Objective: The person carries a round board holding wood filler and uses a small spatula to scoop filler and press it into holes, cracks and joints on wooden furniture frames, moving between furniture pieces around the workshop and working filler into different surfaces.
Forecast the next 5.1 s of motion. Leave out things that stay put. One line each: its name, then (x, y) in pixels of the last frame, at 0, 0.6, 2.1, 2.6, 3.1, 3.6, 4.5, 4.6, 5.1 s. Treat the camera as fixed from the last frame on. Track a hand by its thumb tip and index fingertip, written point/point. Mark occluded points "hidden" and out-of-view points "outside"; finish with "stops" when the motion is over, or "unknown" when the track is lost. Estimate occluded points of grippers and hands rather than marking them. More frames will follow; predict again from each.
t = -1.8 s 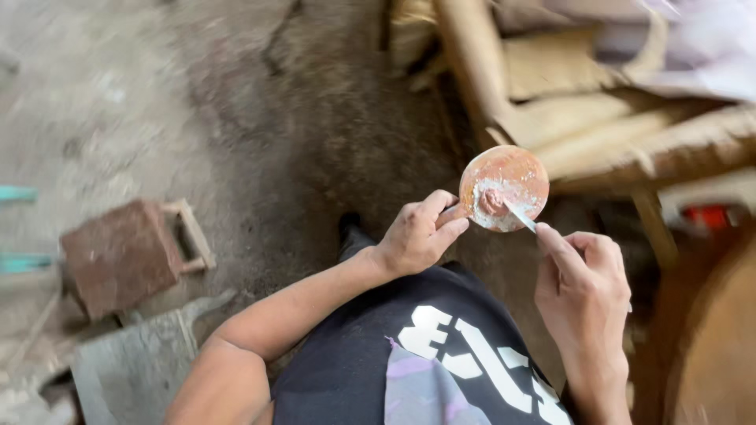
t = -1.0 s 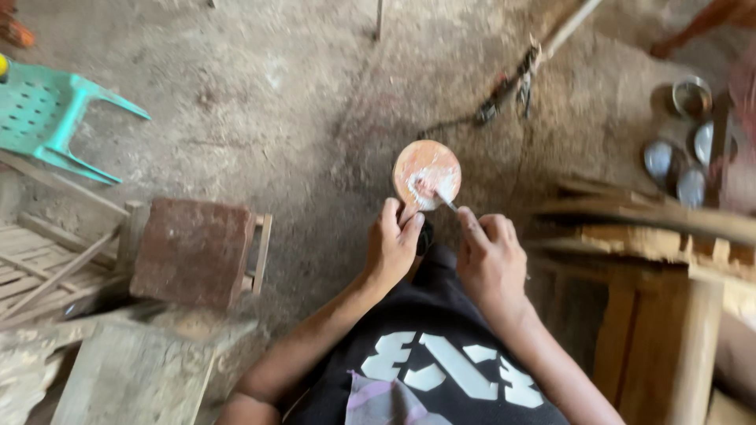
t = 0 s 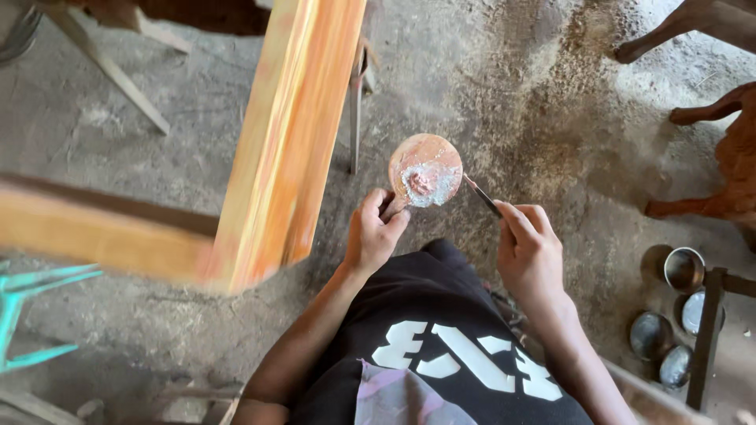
round wooden filler board: (425, 170) outside outside outside outside outside outside outside outside
small metal spatula: (489, 203) outside outside outside outside outside outside outside outside
left hand: (404, 210)/(396, 204) outside outside outside outside outside outside outside outside
right hand: (505, 219)/(498, 202) outside outside outside outside outside outside outside outside

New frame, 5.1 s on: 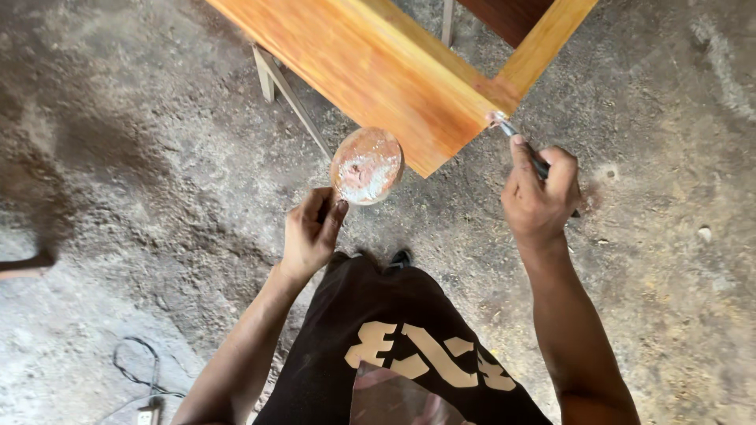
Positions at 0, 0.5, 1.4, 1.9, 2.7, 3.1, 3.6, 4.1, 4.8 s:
round wooden filler board: (367, 166) (361, 195) (380, 203) (395, 206) (396, 202) (395, 200) (398, 196) (404, 193) (396, 188)
small metal spatula: (521, 143) (524, 139) (518, 148) (532, 143) (531, 132) (535, 125) (562, 101) (551, 110) (561, 103)
left hand: (342, 203)/(336, 198) (338, 234)/(330, 228) (355, 240)/(347, 233) (371, 241)/(361, 232) (372, 238)/(363, 230) (373, 237)/(364, 231) (379, 237)/(370, 232) (388, 233)/(376, 230) (377, 226)/(366, 222)
right hand: (529, 149)/(517, 131) (528, 153)/(518, 125) (519, 163)/(511, 142) (531, 151)/(525, 133) (530, 155)/(526, 127) (542, 146)/(533, 120) (557, 123)/(544, 102) (548, 130)/(535, 109) (556, 119)/(533, 92)

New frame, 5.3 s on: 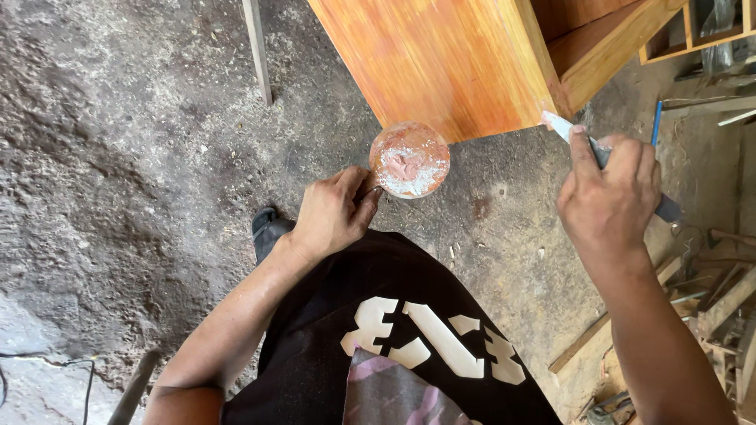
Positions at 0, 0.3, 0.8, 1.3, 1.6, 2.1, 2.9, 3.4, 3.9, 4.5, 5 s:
round wooden filler board: (410, 161) (410, 158) (409, 153) (412, 161) (414, 167) (414, 173) (425, 168) stops
small metal spatula: (593, 146) (593, 162) (581, 161) (592, 156) (588, 131) (577, 155) (569, 150) (556, 145) (600, 124) (576, 153) (599, 150)
left hand: (376, 195)/(364, 188) (374, 193)/(364, 186) (374, 192)/(363, 181) (376, 198)/(366, 189) (380, 201)/(368, 193) (380, 204)/(368, 197) (390, 200)/(379, 191) stops
right hand: (584, 167)/(580, 139) (579, 174)/(584, 149) (571, 182)/(574, 156) (584, 180)/(582, 152) (586, 148)/(581, 120) (574, 174)/(566, 147) (563, 177)/(568, 149) (555, 174)/(556, 147) (591, 141)/(584, 114) (568, 178)/(566, 148) (587, 157)/(586, 136)

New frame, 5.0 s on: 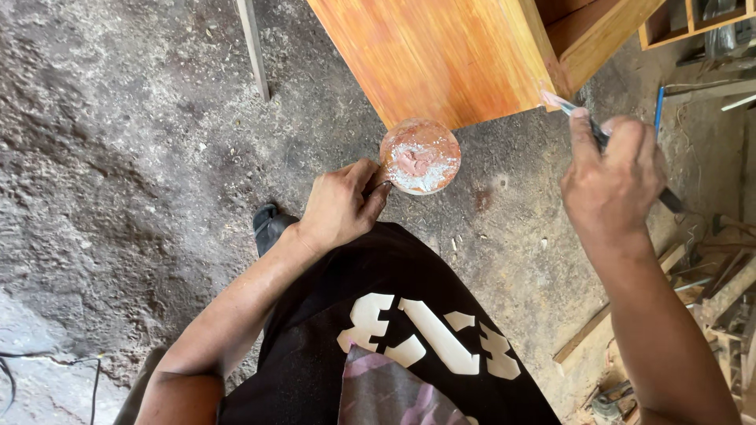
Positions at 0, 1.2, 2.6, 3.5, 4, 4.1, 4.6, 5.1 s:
round wooden filler board: (421, 157) (432, 160) outside hidden outside outside outside outside
small metal spatula: (595, 131) (565, 98) (128, 24) hidden outside outside outside outside
left hand: (386, 189)/(371, 183) (403, 190)/(389, 189) outside outside outside outside outside unknown
right hand: (583, 139)/(582, 117) (577, 116)/(567, 89) (153, 27)/(127, 8) unknown

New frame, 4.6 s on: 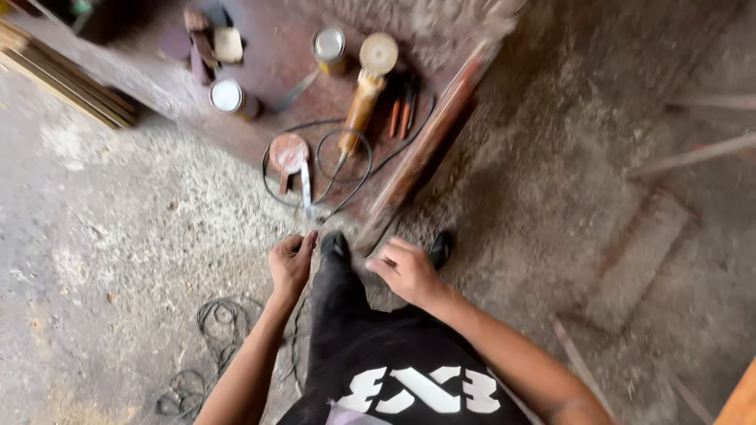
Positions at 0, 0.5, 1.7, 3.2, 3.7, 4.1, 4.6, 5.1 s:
left hand: (314, 233)/(307, 248) (569, 169)/(569, 164) outside outside outside outside outside outside
right hand: (371, 264)/(386, 265) (620, 195)/(624, 199) outside outside outside outside outside outside

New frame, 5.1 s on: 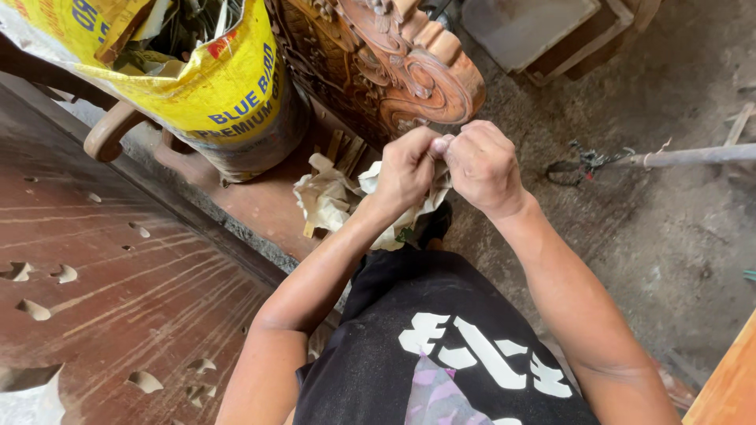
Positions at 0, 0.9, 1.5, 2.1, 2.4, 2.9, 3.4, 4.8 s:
crumpled wad of masking tape: (347, 201) (520, 262) hidden hidden hidden hidden hidden hidden
small piece of masking tape: (442, 145) (637, 338) outside outside outside outside hidden hidden
left hand: (440, 142)/(436, 150) (589, 167)/(587, 160) outside outside outside outside outside outside
right hand: (448, 146)/(446, 146) (654, 332)/(651, 328) outside outside outside outside outside outside

